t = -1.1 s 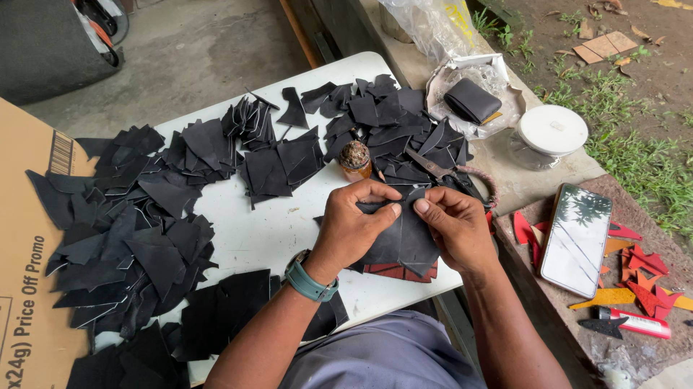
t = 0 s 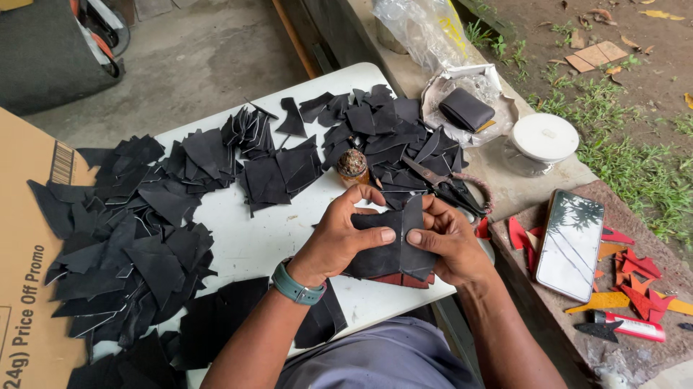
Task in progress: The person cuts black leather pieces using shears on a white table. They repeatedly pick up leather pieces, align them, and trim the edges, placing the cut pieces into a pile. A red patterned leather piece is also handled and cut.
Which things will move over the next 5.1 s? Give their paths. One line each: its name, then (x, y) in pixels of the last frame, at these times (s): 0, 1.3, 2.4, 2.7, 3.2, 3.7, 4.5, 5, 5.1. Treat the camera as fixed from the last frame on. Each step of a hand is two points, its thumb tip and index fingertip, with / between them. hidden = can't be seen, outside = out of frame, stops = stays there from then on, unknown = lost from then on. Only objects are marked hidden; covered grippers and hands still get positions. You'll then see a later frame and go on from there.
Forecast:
black leather panel of joined pieces: (395, 240) (381, 236) (343, 161) (384, 168) (377, 134) (381, 129) (381, 142) (388, 164) (388, 165)
metal shears with wrapped handle: (446, 184) (446, 184) (476, 187) (462, 180) (439, 206) (413, 212) (413, 219) (423, 218) (423, 219)
left hand: (391, 234)/(385, 204) (370, 242)/(379, 233) (359, 189)/(351, 140) (396, 204)/(394, 174) (381, 162)/(386, 124) (393, 164)/(395, 123) (395, 175)/(399, 135) (403, 195)/(405, 155) (402, 196)/(406, 152)
right hand: (411, 235)/(409, 209) (408, 235)/(405, 212) (461, 215)/(465, 198) (417, 207)/(424, 197) (418, 221)/(417, 229) (386, 229)/(396, 229) (391, 233)/(394, 245) (399, 229)/(402, 244) (399, 230)/(401, 245)

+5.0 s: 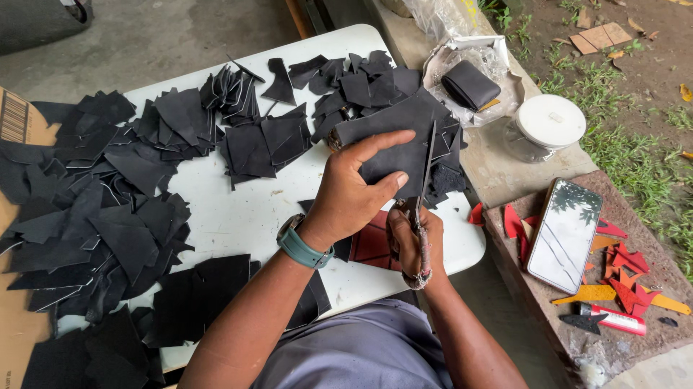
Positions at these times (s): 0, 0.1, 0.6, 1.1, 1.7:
black leather panel of joined pieces: (392, 143) (392, 143) (397, 165) (384, 166) (388, 258)
metal shears with wrapped handle: (420, 203) (420, 204) (433, 199) (459, 170) (429, 158)
left hand: (404, 178)/(411, 133) (403, 179)/(412, 130) (408, 200)/(417, 148) (386, 193)/(376, 130) (396, 226)/(422, 203)
right hand: (393, 212)/(395, 229) (393, 214)/(394, 229) (405, 206)/(405, 220) (435, 189)/(446, 195) (434, 173)/(449, 144)

